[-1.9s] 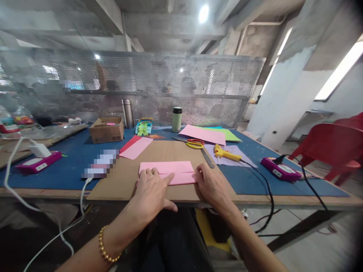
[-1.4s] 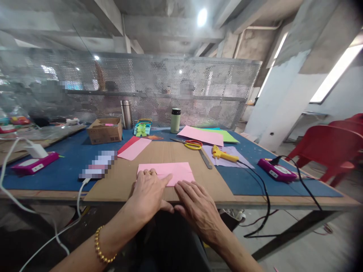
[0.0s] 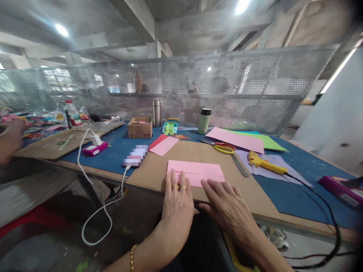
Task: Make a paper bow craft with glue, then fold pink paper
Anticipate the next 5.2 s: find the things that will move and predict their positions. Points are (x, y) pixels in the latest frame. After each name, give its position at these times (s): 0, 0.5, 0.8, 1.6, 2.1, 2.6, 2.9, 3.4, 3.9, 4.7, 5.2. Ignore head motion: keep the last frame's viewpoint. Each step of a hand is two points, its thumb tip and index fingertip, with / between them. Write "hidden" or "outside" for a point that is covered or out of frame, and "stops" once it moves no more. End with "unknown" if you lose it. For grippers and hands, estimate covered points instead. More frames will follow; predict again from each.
left hand: (197, 206)/(189, 178) (199, 207)/(199, 183) (200, 211)/(199, 183) (199, 207)/(199, 185) (199, 209)/(199, 184) (198, 209)/(197, 183) (199, 187)/(193, 183) (200, 183)/(193, 182) (186, 176)/(183, 176) (166, 162)/(167, 163) (167, 174)/(172, 177)
right hand: (200, 201)/(202, 182) (201, 204)/(202, 184) (232, 202)/(231, 197) (215, 192)/(224, 195) (227, 183)/(236, 188) (210, 189)/(218, 191) (207, 186)/(215, 189) (210, 188)/(214, 190) (209, 186)/(212, 188) (207, 185)/(214, 188) (206, 185)/(214, 188)

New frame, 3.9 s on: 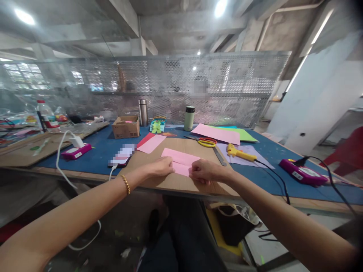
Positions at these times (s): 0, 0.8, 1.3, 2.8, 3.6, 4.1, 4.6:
left hand: (172, 170)/(170, 170) (153, 159)/(154, 160) (155, 170)/(159, 172) (150, 164)/(147, 165) (186, 192)/(187, 172) (190, 198)/(186, 171) (185, 196)/(184, 170)
right hand: (193, 176)/(196, 178) (191, 176)/(198, 178) (191, 175)/(197, 178) (192, 175)/(198, 178) (184, 187)/(188, 185) (212, 181)/(217, 187) (184, 191)/(185, 170)

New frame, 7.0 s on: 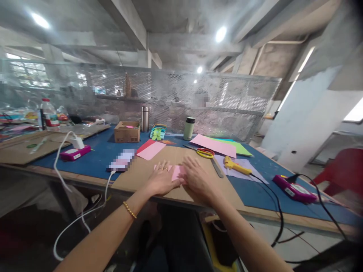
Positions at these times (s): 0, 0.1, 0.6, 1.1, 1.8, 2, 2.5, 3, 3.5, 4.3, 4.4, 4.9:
folded pink paper sheet: (177, 173) (176, 174) (182, 177) (175, 184) (182, 181) (178, 176) (179, 174) (180, 173) (177, 172) (182, 173) (183, 172) (188, 177)
left hand: (184, 180)/(174, 165) (183, 179)/(174, 165) (178, 176)/(176, 166) (169, 178)/(174, 171) (182, 173)/(185, 163) (189, 199)/(182, 178) (191, 198)/(187, 176) (190, 198)/(189, 176) (189, 196)/(182, 184) (191, 196)/(187, 180) (192, 196)/(187, 180) (195, 200)/(185, 178)
right hand: (181, 175)/(180, 168) (178, 177)/(176, 168) (190, 184)/(193, 184) (190, 176)/(188, 174) (192, 197)/(189, 184) (192, 195)/(194, 190) (200, 190)/(197, 189) (198, 189)/(196, 186) (181, 176)/(186, 172) (194, 167)/(190, 162) (196, 170)/(191, 160) (202, 179)/(198, 167)

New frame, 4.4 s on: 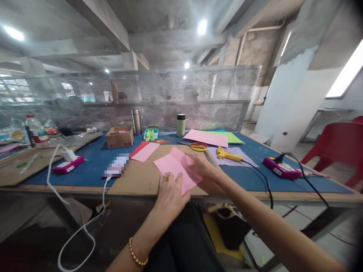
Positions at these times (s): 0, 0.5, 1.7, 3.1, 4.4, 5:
left hand: (187, 189)/(182, 175) (191, 192)/(180, 173) (163, 182)/(164, 171) (162, 174)/(162, 178) (160, 179)/(165, 172) (165, 173)/(168, 175)
right hand: (190, 165)/(185, 156) (196, 172)/(191, 161) (195, 170)/(190, 168) (199, 176)/(197, 176) (198, 177)/(190, 172) (194, 175)/(188, 174)

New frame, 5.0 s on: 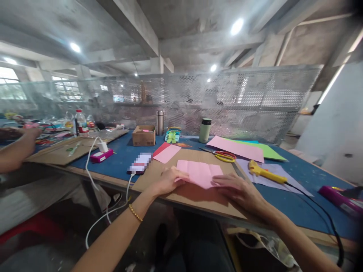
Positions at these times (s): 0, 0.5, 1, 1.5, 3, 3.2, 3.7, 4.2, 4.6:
left hand: (187, 181)/(191, 183) (189, 177)/(188, 177) (186, 173)/(185, 170) (179, 168)/(179, 159) (189, 176)/(186, 170) (190, 177)/(186, 168) (185, 173)/(188, 165) (184, 173)/(189, 169) (187, 172)/(186, 166)

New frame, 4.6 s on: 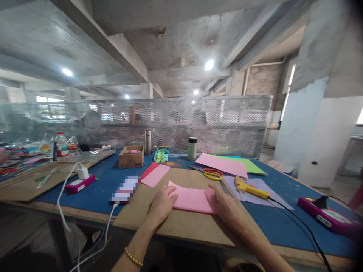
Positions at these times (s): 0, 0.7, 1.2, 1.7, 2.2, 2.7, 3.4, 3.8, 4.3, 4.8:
left hand: (176, 195)/(175, 188) (196, 211)/(196, 197) (194, 213)/(195, 201) (196, 214)/(195, 199) (205, 222)/(204, 199) (204, 224)/(205, 200) (204, 225)/(206, 199) (204, 223)/(204, 198) (208, 222)/(204, 202) (208, 223)/(204, 199)
right hand: (217, 197)/(209, 188) (212, 195)/(206, 188) (213, 199)/(211, 190) (213, 200)/(213, 188) (214, 199)/(214, 186) (213, 198)/(212, 194) (212, 197)/(214, 194) (211, 196)/(211, 192) (214, 201)/(214, 198) (210, 200)/(213, 199)

